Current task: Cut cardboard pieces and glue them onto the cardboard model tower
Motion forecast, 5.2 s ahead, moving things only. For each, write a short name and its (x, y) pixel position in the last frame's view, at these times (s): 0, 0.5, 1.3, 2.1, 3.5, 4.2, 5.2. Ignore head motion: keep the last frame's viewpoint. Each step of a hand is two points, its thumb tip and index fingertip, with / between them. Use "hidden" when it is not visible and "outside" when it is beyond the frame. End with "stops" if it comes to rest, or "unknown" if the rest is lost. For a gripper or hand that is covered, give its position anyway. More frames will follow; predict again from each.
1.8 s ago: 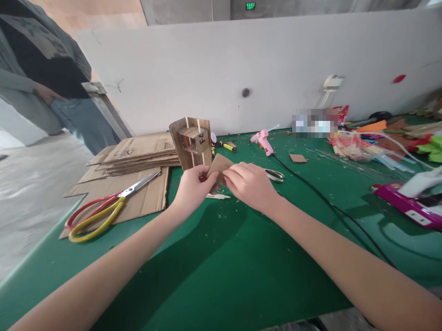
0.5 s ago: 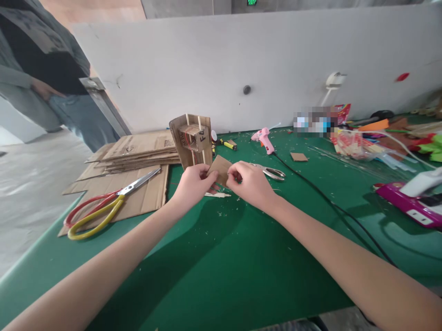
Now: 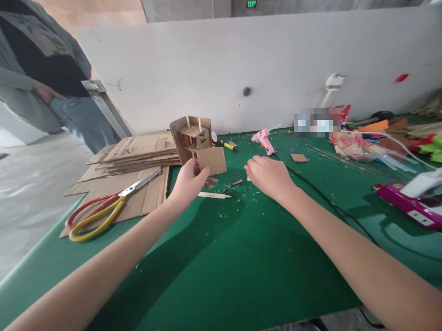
small square cardboard piece: (212, 161) (214, 164) (236, 161) (229, 170) (233, 176) stops
cardboard model tower: (192, 141) (192, 141) (192, 141) (193, 147) (200, 149) stops
left hand: (210, 169)/(209, 164) (221, 173)/(217, 168) (170, 128)/(164, 107) (178, 122)/(185, 113) (190, 130)/(190, 111) (197, 143)/(191, 112) (193, 133)/(192, 121)
right hand: (252, 166)/(250, 169) (224, 177)/(225, 181) (247, 154)/(242, 151) (234, 178)/(232, 164) (265, 168)/(268, 169) (261, 169)/(268, 168) (258, 145)/(258, 143)

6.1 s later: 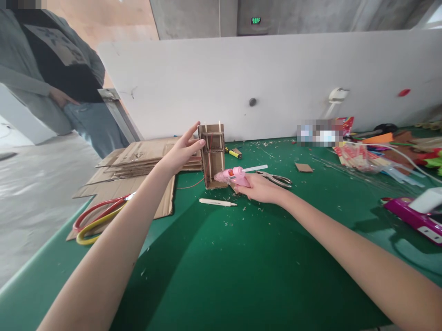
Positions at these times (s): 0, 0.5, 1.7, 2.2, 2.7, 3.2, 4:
pink hot glue gun: (235, 177) (234, 178) (234, 177) (250, 171) (275, 159) (273, 159) (285, 149)
left hand: (205, 141)/(199, 123) (204, 143)/(201, 124) (208, 149)/(203, 127) (205, 151)/(199, 128) (204, 154)/(202, 123) (207, 149)/(204, 122) (203, 145)/(205, 122)
right hand: (235, 188)/(234, 187) (235, 189)/(233, 188) (235, 188)/(240, 191) (250, 180)/(247, 177) (275, 164)/(277, 163) (277, 171)/(289, 173) (264, 169)/(276, 178)

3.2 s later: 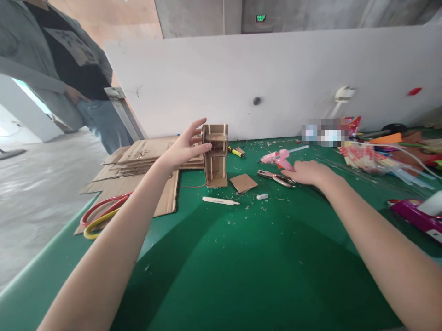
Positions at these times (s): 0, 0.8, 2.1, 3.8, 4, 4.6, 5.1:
pink hot glue gun: (278, 158) (296, 145) stops
yellow and black pliers: (236, 152) (236, 152) (233, 144) (259, 124) (270, 126) (259, 130) (256, 131)
left hand: (211, 147)/(209, 121) (208, 144)/(210, 120) (212, 144)/(209, 121) (286, 172)/(279, 173) (211, 131)/(207, 128) (215, 160)/(210, 145) (219, 159)/(214, 150)
right hand: (281, 171)/(293, 172) (269, 168)/(280, 177) (232, 149)/(235, 145) (255, 145)/(258, 154) (270, 144)/(269, 141) (265, 143)/(267, 141) (260, 146)/(266, 141)

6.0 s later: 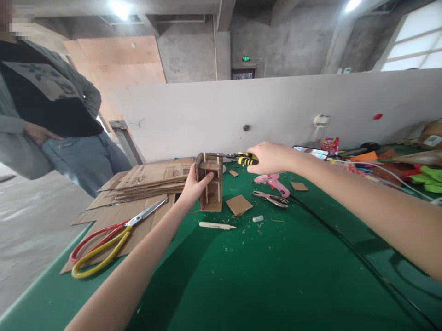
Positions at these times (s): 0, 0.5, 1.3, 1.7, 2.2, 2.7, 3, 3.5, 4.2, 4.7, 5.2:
left hand: (213, 172)/(208, 164) (212, 172)/(208, 164) (211, 171)/(208, 165) (210, 171)/(208, 163) (209, 172)/(206, 161) (210, 173)/(204, 161) (209, 174)/(204, 161) (206, 176)/(205, 164) stops

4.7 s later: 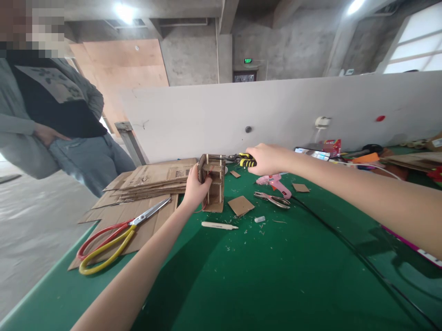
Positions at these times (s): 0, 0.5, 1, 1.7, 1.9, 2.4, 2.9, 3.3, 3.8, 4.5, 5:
left hand: (207, 178)/(207, 168) (208, 178)/(208, 167) (207, 178)/(207, 167) (206, 178)/(204, 164) (206, 178)/(200, 161) stops
right hand: (251, 169)/(251, 163) (253, 169)/(251, 163) (247, 172)/(247, 162) (246, 172)/(250, 163) (246, 172)/(249, 163) (244, 175)/(248, 165) (246, 175)/(249, 164) stops

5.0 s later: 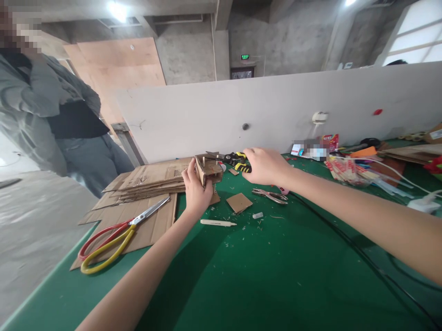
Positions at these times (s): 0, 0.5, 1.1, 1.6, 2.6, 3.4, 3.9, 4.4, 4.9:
pink hot glue gun: (285, 190) (285, 190) (285, 190) (285, 190) (285, 190) (285, 190) (279, 172) stops
yellow and black pliers: (238, 161) (239, 162) (239, 160) (240, 159) (229, 174) (231, 185) stops
large scissors with red and yellow handles: (126, 230) (126, 230) (126, 230) (126, 230) (126, 230) (126, 230) (125, 229) (123, 227) (210, 219)
left hand: (207, 180)/(194, 158) (206, 179)/(192, 158) (206, 178)/(196, 158) (204, 175)/(197, 161) (207, 172)/(201, 162) (206, 180)/(204, 167) unknown
right hand: (244, 172)/(244, 159) (244, 172)/(244, 157) (244, 170)/(244, 155) (244, 170)/(244, 155) (222, 180)/(230, 177) (276, 184)/(286, 190) (281, 182)/(287, 189) (267, 192)/(280, 204) (210, 260)/(206, 245)

